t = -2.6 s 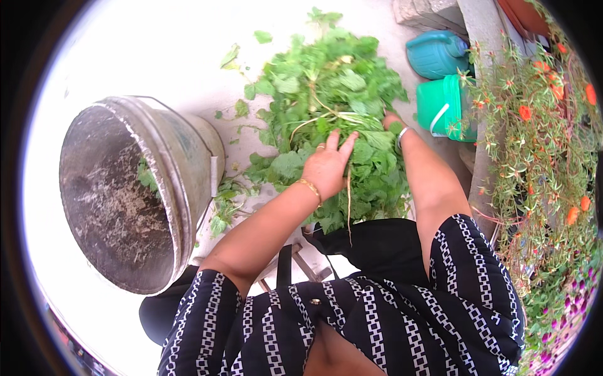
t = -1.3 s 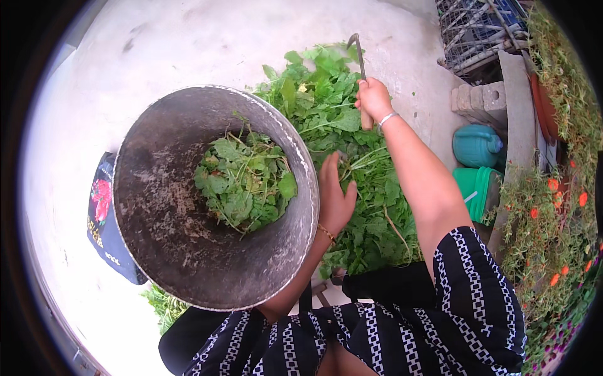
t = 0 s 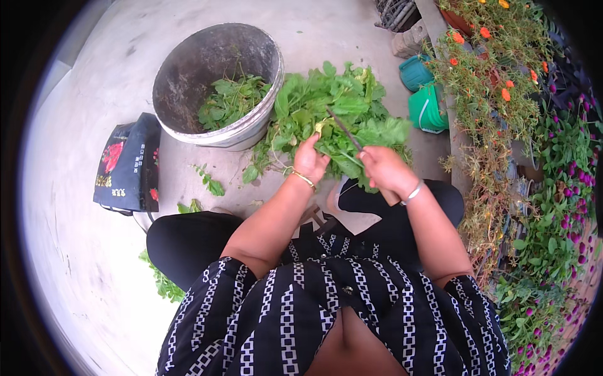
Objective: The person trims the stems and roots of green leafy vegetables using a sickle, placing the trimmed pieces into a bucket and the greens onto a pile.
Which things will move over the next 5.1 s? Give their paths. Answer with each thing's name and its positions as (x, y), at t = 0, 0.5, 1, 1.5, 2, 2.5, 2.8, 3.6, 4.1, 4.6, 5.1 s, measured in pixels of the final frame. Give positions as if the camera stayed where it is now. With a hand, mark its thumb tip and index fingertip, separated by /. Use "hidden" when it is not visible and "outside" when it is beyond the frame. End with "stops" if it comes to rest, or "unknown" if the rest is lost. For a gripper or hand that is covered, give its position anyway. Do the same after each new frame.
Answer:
sickle with wooden handle: (357, 145) (328, 139) (346, 151) (367, 59) (413, 77) (398, 54) (354, 45) (261, 28) (233, 80) (231, 55) (220, 26)
leafy plant with long root and yellow leaf: hidden (330, 100) (330, 100) (330, 100) (336, 97) (367, 75) (354, 98) (163, 172) (142, 169) (135, 164) (185, 135)
left hand: (317, 133)/(323, 129) (285, 166)/(283, 167) (310, 178)/(300, 177) (277, 162)/(270, 156) (306, 123)/(318, 117) (344, 82)/(352, 74) (357, 87)/(372, 72) (169, 84)/(191, 82) (159, 84)/(181, 85) (145, 81)/(165, 80) (194, 78)/(200, 78)
right hand: (362, 154)/(360, 163) (333, 147)/(338, 158) (352, 162)/(348, 167) (342, 66)/(331, 67) (395, 85)/(379, 82) (382, 72)/(374, 64) (354, 91)/(350, 79) (273, 66)/(281, 74) (249, 93)/(266, 95) (244, 80)/(260, 86) (208, 72)/(214, 73)

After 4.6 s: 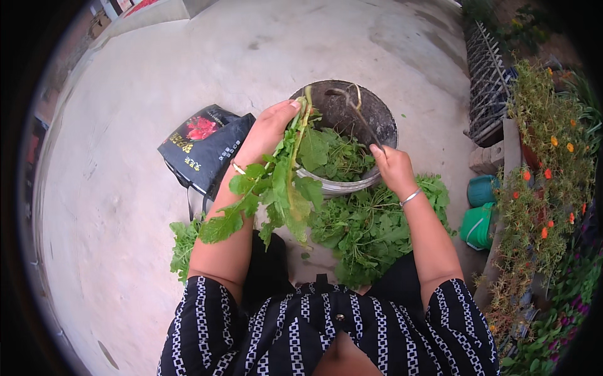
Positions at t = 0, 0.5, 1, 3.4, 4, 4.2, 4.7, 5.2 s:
sickle with wooden handle: (365, 123) (373, 98) (343, 108) (409, 205) (462, 128) (405, 156) (378, 153) (386, 118)
leafy plant with long root and yellow leaf: (281, 174) (329, 178) (323, 179) hidden hidden hidden hidden hidden
slender leafy green plant: hidden hidden hidden (349, 264) (351, 191) (314, 186) (315, 170) (315, 154)
left hand: (303, 105)/(315, 114) (338, 129)/(339, 130) (321, 115)/(335, 125) (350, 256)/(342, 256) (370, 167)/(374, 175) (343, 126)/(353, 138) (338, 117)/(344, 129) (344, 129)/(341, 142)
right hand: (367, 150)/(374, 161) (350, 131)/(350, 132) (334, 143)/(339, 122) (395, 211)/(393, 207) (449, 157)/(440, 160) (413, 179)/(420, 184) (392, 171)/(399, 175) (377, 150)/(377, 155)

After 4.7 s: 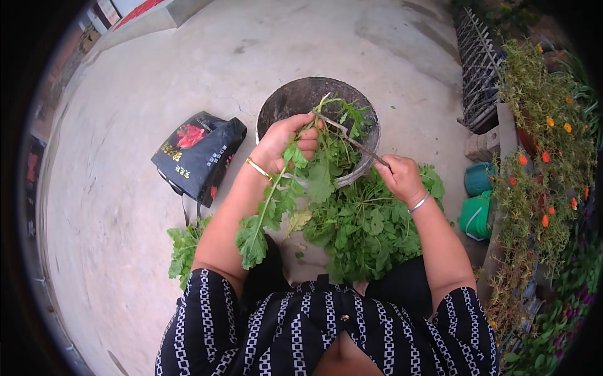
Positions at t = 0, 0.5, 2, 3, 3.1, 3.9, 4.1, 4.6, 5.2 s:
sickle with wooden handle: (360, 147) (364, 110) (330, 107) (222, 110) (202, 121) (326, 173) (424, 164) (455, 177) (381, 133)
slender leafy green plant: (292, 169) (291, 154) (299, 149) (216, 171) (200, 180) hidden hidden hidden hidden
leafy green plant with long thin root: hidden hidden hidden hidden hidden hidden (353, 220) (366, 200) (341, 174)
left hand: (311, 114)/(318, 125) (319, 125)/(318, 139) (311, 149)/(319, 138) (176, 148)/(168, 122) (150, 154)/(143, 132) (259, 177)/(261, 163) (377, 195)/(375, 188) (373, 200)/(371, 197) (357, 152)/(363, 145)
right hand: (376, 165)/(384, 168) (357, 144)/(358, 149) (328, 139)/(330, 145) (214, 146)/(224, 143) (199, 154)/(209, 151) (277, 137)/(276, 136) (408, 174)/(403, 167) (442, 181)/(436, 178) (373, 173)/(370, 163)

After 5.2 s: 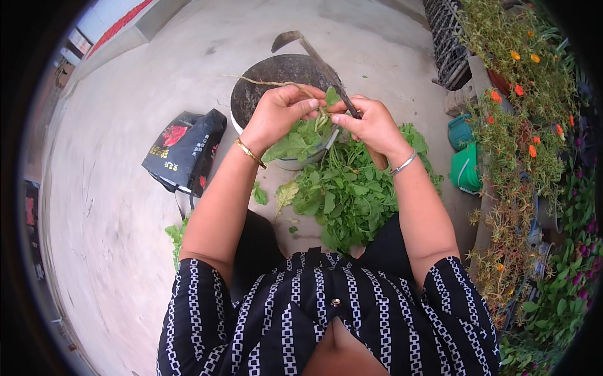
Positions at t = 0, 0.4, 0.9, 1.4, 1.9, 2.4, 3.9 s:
sickle with wooden handle: (335, 83) (312, 65) (315, 86) (303, 113) (331, 87) (309, 72) (146, 180)
leafy green plant with long thin root: (306, 127) (291, 113) (269, 107) (248, 119) (241, 125) (286, 149) (183, 257)
left hand: (315, 102)/(321, 97) (286, 105)/(277, 92) (253, 78)/(265, 79) (257, 83)/(265, 85) (254, 82)/(260, 91) (299, 113)/(306, 121) (165, 229)/(156, 221)
right hand: (335, 119)/(332, 113) (300, 97)/(301, 98) (324, 112)/(331, 120) (326, 126)/(336, 127) (340, 108)/(351, 114) (300, 102)/(300, 107) (148, 190)/(148, 188)

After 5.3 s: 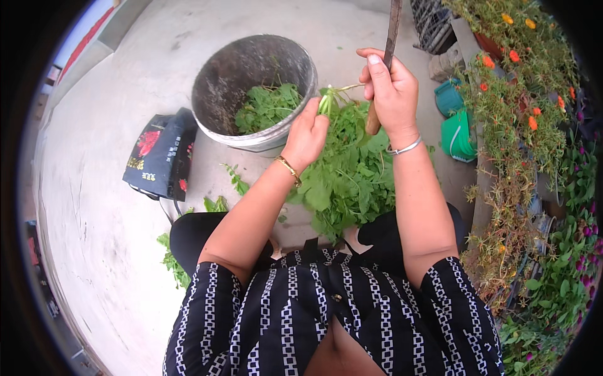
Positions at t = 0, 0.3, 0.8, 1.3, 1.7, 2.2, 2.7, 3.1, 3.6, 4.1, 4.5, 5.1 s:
sickle with wooden handle: (391, 42) (312, 52) (279, 87) (271, 81) (283, 43) (297, 33) (280, 34) (112, 206) (202, 127) (377, 112) (375, 103) (408, 14)
large leafy green plant with root: (328, 141) (254, 155) (242, 139) (219, 125) (255, 116) (238, 117) (225, 120) (110, 260) hidden hidden hidden hidden
leafy green plant with curved root: hidden hidden hidden hidden hidden hidden hidden hidden hidden (328, 160) (327, 154) (302, 140)
left hand: (326, 114)/(323, 104) (234, 77)/(251, 86) (223, 71)/(237, 79) (215, 62)/(230, 58) (255, 66)/(262, 68) (208, 61)/(218, 60) (198, 73)/(199, 64) (98, 232)/(89, 221) (193, 164)/(193, 144) (324, 163)/(326, 164) (330, 152)/(327, 156) (281, 93)/(283, 83)
right hand: (373, 59)/(360, 57) (322, 87)/(326, 94) (291, 108)/(299, 113) (287, 96)/(298, 102) (267, 78)/(272, 78) (276, 54)/(280, 46) (255, 74)/(254, 70) (98, 219)/(100, 218) (174, 128)/(171, 122) (361, 123)/(358, 121) (362, 119)/(359, 116) (383, 52)/(365, 60)

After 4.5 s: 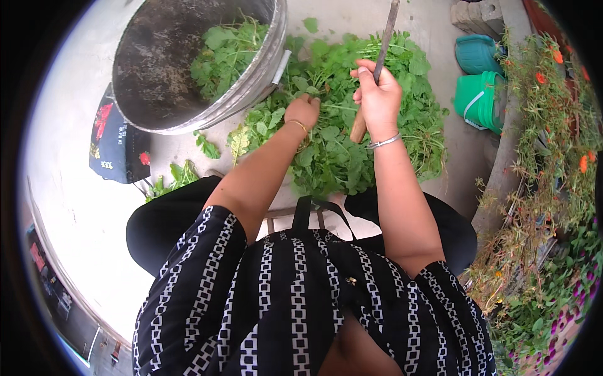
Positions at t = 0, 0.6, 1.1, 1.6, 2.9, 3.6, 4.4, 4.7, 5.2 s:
sickle with wooden handle: (384, 47) hidden (227, 20) (234, 25) outside outside hidden hidden (69, 216)
leafy green plant with curved root: (313, 102) (241, 154) (160, 112) (168, 89) (142, 105) (130, 135) (78, 152) (79, 278) (149, 257)
left hand: (316, 99)/(312, 102) (178, 75)/(188, 45) (135, 55)/(131, 52) (157, 35)/(156, 31) (151, 52)/(158, 43) (147, 65)/(138, 32) (109, 90)/(87, 50) (69, 243)/(58, 235) (125, 231)/(114, 221)
right hand: (362, 68)/(358, 63) outside (248, 69)/(270, 77) (260, 55)/(284, 61) (169, 48)/(181, 37) (140, 33)/(156, 27) unknown

